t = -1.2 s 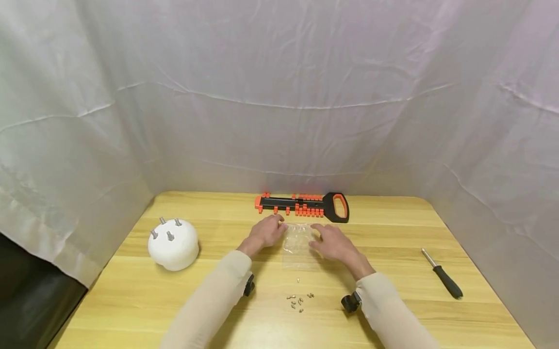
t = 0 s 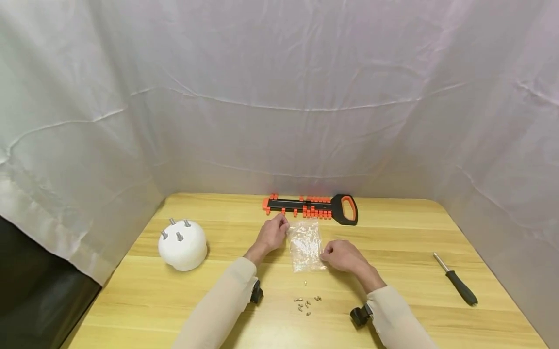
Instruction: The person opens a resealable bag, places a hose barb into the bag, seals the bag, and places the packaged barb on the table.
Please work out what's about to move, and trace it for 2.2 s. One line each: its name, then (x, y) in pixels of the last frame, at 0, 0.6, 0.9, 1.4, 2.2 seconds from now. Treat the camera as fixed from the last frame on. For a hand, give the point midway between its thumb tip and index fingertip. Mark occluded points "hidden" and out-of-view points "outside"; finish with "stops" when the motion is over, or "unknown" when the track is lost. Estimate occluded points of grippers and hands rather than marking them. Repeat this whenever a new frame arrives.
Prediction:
left hand: (290, 225) (290, 226) (291, 230) (287, 240) (289, 248)
right hand: (327, 258) (328, 246) (327, 242) (331, 236) (320, 226)

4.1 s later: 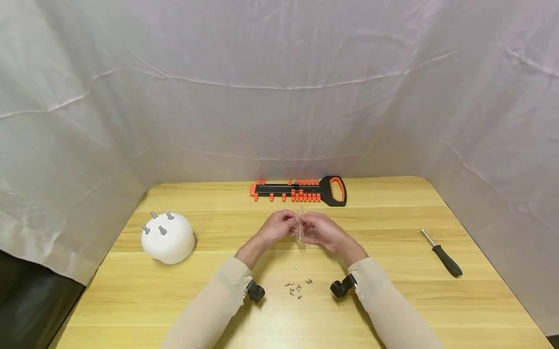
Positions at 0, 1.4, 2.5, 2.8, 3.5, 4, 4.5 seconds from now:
left hand: (301, 219) (302, 226) (291, 225) (284, 226) (290, 230) (289, 226) (290, 225)
right hand: (301, 220) (302, 224) (303, 227) (300, 227) (301, 231) (294, 227) (296, 229)

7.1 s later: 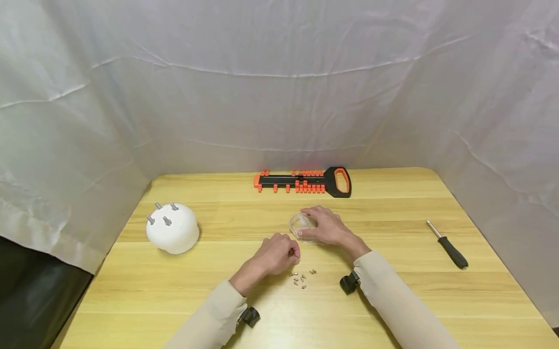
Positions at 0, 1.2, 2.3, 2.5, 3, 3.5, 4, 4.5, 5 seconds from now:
small metal hose barb: (298, 259) (290, 224) hidden hidden hidden hidden hidden hidden hidden
left hand: (300, 260) (293, 227) (296, 221) (294, 224) (290, 234) (297, 254) (295, 273) stops

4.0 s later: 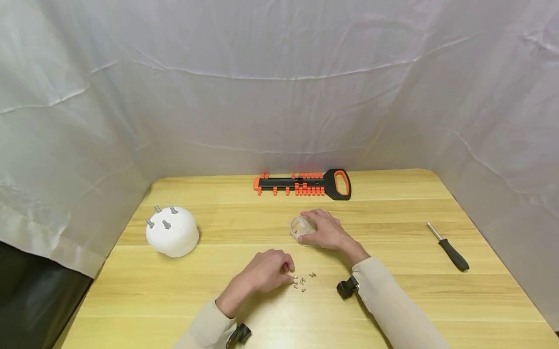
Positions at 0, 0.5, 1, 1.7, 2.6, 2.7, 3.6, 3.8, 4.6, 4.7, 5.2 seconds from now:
small metal hose barb: (291, 277) (291, 279) (292, 277) (290, 247) hidden hidden hidden hidden hidden hidden hidden
left hand: (294, 276) (293, 279) (293, 278) (293, 250) (298, 225) (299, 224) (296, 226) (294, 226) (298, 255) (299, 259) (300, 275)

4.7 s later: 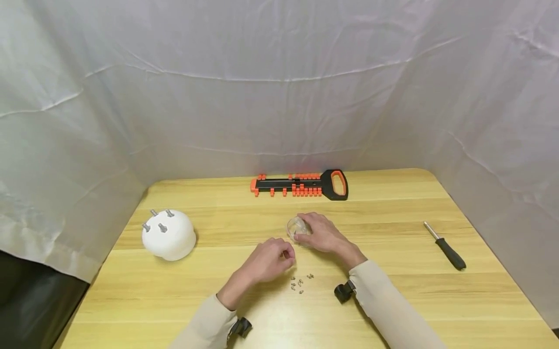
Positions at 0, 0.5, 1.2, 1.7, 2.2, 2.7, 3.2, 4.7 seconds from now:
small metal hose barb: (293, 278) (293, 278) (293, 278) (294, 278) (292, 252) hidden hidden hidden
left hand: (296, 261) (297, 276) (296, 279) (296, 280) (295, 251) (296, 228) (296, 228) (304, 272)

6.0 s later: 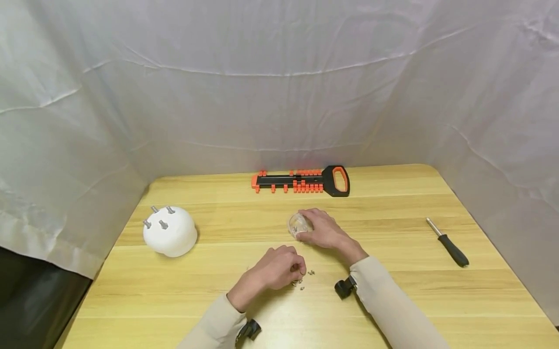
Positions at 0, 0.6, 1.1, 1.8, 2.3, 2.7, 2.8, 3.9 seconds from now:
small metal hose barb: (301, 275) (297, 257) (292, 233) hidden hidden hidden hidden hidden
left hand: (304, 276) (299, 258) (295, 234) (297, 226) (297, 229) (297, 238) (299, 242) (311, 275)

